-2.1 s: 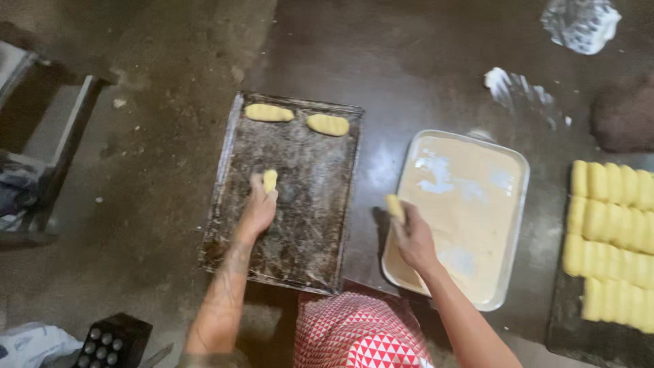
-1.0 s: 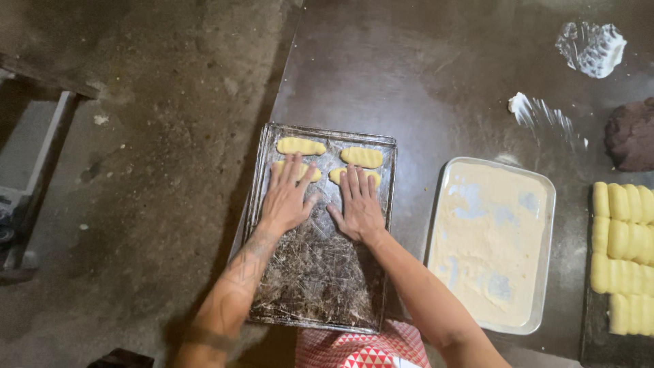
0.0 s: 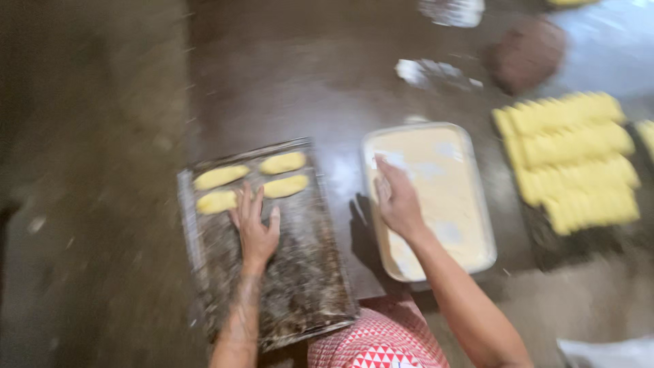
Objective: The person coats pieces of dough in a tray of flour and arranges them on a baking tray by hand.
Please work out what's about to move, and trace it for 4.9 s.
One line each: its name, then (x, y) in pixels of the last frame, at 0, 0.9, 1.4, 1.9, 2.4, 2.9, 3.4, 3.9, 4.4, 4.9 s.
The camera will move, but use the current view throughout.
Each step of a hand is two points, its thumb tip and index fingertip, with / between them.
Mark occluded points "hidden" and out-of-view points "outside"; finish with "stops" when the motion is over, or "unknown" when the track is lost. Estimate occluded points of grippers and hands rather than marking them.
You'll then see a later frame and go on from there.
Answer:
yellow dough piece: (557, 217) (566, 205) (560, 221) (439, 175) (438, 215) (442, 197) (426, 193) (455, 194) (245, 245) (224, 232)
yellow dough piece: (631, 202) (615, 190) (645, 239) (467, 186) (458, 211) (537, 172) (512, 166) (451, 191) (324, 238) (287, 215)
left hand: (276, 210)/(261, 187) (561, 208)/(544, 202) (546, 220)/(534, 205) (434, 182)/(422, 176) (433, 237)/(427, 208) (423, 196)/(424, 187) (426, 192)/(414, 186) (441, 194)/(432, 182) (248, 252)/(236, 236) (256, 246)/(236, 220)
right hand: (376, 178)/(373, 155) (612, 188)/(640, 181) outside/(652, 226) (471, 195)/(462, 173) (464, 235)/(468, 208) (543, 179)/(534, 162) (502, 170)/(501, 165) (450, 197)/(453, 180) (335, 246)/(328, 228) (279, 245)/(275, 212)

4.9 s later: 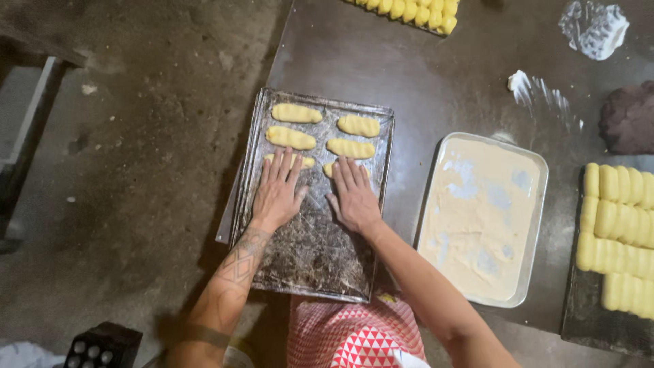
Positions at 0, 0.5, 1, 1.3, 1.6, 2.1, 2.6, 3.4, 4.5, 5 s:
dark metal baking tray: (312, 194) (312, 194) (312, 194) (312, 194) (312, 194) (297, 177) (329, 209) (310, 183) (297, 179) (297, 179)
yellow dough piece: (289, 162) (296, 160) (363, 154) stops
yellow dough piece: (344, 171) (341, 167) (335, 152) stops
yellow dough piece: (611, 291) (611, 291) (611, 291) (611, 291) (611, 291) (611, 291) (611, 291) (611, 291) (621, 273) (542, 274)
yellow dough piece: outside outside outside outside outside outside outside outside outside (604, 285)
left hand: (305, 187)/(297, 155) (312, 190)/(305, 156) (464, 173)/(466, 162) (443, 220)/(428, 205) (394, 251)/(379, 236) (289, 266)/(284, 273) (313, 304)/(313, 286) (303, 273)/(306, 260) (618, 281)/(609, 265) (535, 254)/(534, 255)
right hand: (328, 194)/(338, 163) (340, 180)/(349, 153) (516, 205)/(530, 171) (553, 262)/(557, 251) (536, 267)/(537, 253) (535, 269)/(534, 256) (505, 263)/(504, 247) (509, 271)/(509, 258) (653, 288)/outside (609, 288)/(602, 270)

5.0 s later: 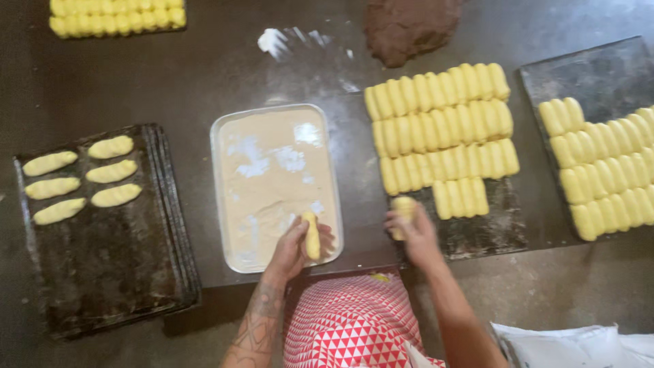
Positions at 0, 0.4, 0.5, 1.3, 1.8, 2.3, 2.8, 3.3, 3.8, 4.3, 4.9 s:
yellow dough piece: (312, 236) (249, 174) (250, 194) (250, 203) (268, 188) (191, 256) (68, 257) (42, 265) (30, 258) stops
yellow dough piece: (402, 215) (291, 168) (295, 186) (371, 157) (294, 182) (242, 224) (96, 248) (109, 247) (95, 240) stops
left hand: (304, 219)/(317, 218) (266, 191)/(257, 166) (279, 231)/(269, 197) (246, 193)/(253, 184) (271, 194)/(257, 178) (181, 245)/(197, 242) (68, 266)/(72, 251) (80, 281)/(51, 255) (80, 267)/(73, 246) (235, 194)/(261, 182) (441, 202)/(428, 190)
right hand: (401, 217)/(402, 200) (289, 186)/(289, 160) (289, 219)/(291, 192) (350, 164)/(355, 149) (303, 199)/(311, 175) (234, 236)/(239, 214) (96, 258)/(83, 247) (93, 279)/(90, 244) (60, 265)/(56, 223) (348, 219)/(360, 199) (489, 198)/(492, 194)

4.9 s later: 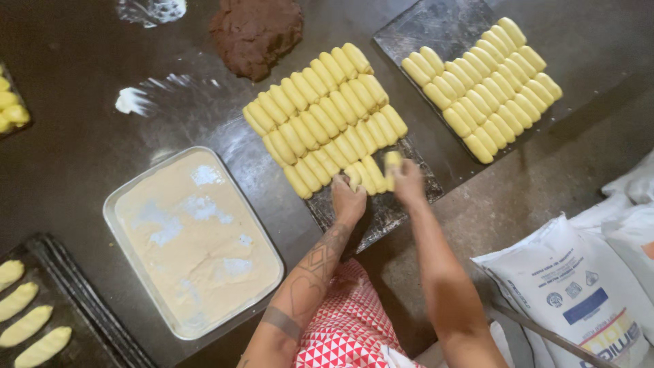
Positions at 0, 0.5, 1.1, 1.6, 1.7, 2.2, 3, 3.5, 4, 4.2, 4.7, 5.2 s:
yellow dough piece: (353, 178) (213, 268) (181, 293) (158, 295) (153, 291) (143, 291) outside outside outside outside stops
yellow dough piece: (392, 167) (271, 243) (224, 269) (253, 220) (260, 198) (245, 209) outside outside outside stops
yellow dough piece: (366, 178) (366, 178) (366, 178) (366, 178) (366, 178) (366, 178) (366, 178) (366, 178) (366, 178) (366, 178) (366, 178) (345, 188)
yellow dough piece: (376, 174) (376, 174) (376, 174) (376, 174) (376, 174) (376, 174) (376, 174) (376, 174) (376, 174) (376, 174) (376, 174) (359, 188)
left hand: (359, 185)/(345, 179) (213, 260)/(219, 252) (211, 319)/(191, 291) (144, 296)/(154, 281) (135, 295)/(150, 280) (144, 299)/(137, 285) outside outside outside outside (221, 236)/(233, 222) (348, 194)/(348, 193)
right hand: (395, 166)/(396, 162) (277, 252)/(272, 227) (231, 300)/(220, 275) (254, 230)/(246, 210) (254, 213)/(248, 194) (234, 230)/(242, 212) outside outside outside outside (331, 209)/(349, 186) (355, 196)/(360, 187)

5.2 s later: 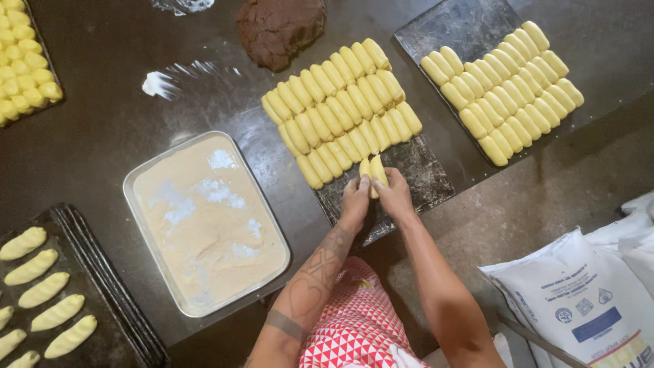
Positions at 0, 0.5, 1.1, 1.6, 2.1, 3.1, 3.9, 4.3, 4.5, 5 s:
yellow dough piece: (365, 172) (232, 257) (193, 269) (178, 259) (169, 228) outside outside outside outside outside
yellow dough piece: (378, 173) (293, 238) (235, 251) (259, 211) (249, 181) (160, 355) outside outside outside outside
left hand: (367, 178)/(367, 178) (230, 248)/(237, 243) (222, 302)/(202, 275) (173, 260)/(181, 249) (162, 233)/(177, 221) outside outside outside outside (132, 234)/(150, 206)
right hand: (374, 180)/(379, 172) (289, 249)/(288, 235) (246, 285)/(236, 262) (263, 218)/(261, 200) (239, 201)/(241, 180) outside/(140, 353) outside outside outside/(1, 356) (295, 213)/(300, 187)

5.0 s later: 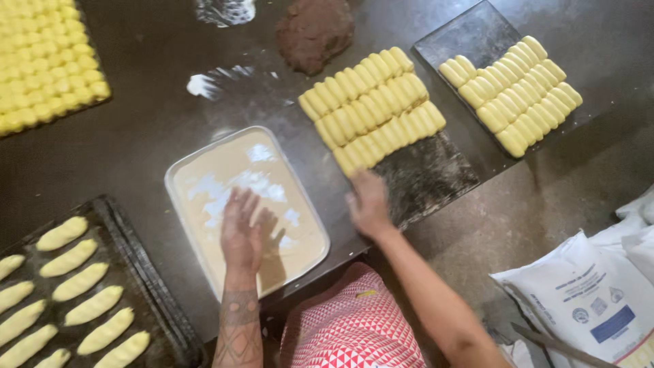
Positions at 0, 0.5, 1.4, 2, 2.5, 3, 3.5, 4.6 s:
yellow dough piece: (344, 163) (337, 159) (229, 210) (258, 257) (200, 246) (228, 226) (209, 270) outside
yellow dough piece: (435, 116) (426, 109) (268, 200) (286, 245) (323, 157) (236, 218) (232, 244) outside
left hand: (223, 205)/(228, 187) (346, 156)/(329, 157) (239, 211)/(219, 199) (260, 263)/(249, 251) (198, 241)/(227, 245) (234, 233)/(224, 230) (204, 280)/(210, 259) outside
right hand: (349, 196)/(353, 172) (421, 112)/(439, 100) (278, 209)/(260, 189) (295, 252)/(284, 235) (304, 171)/(307, 164) (260, 196)/(264, 179) (238, 257)/(231, 237) outside

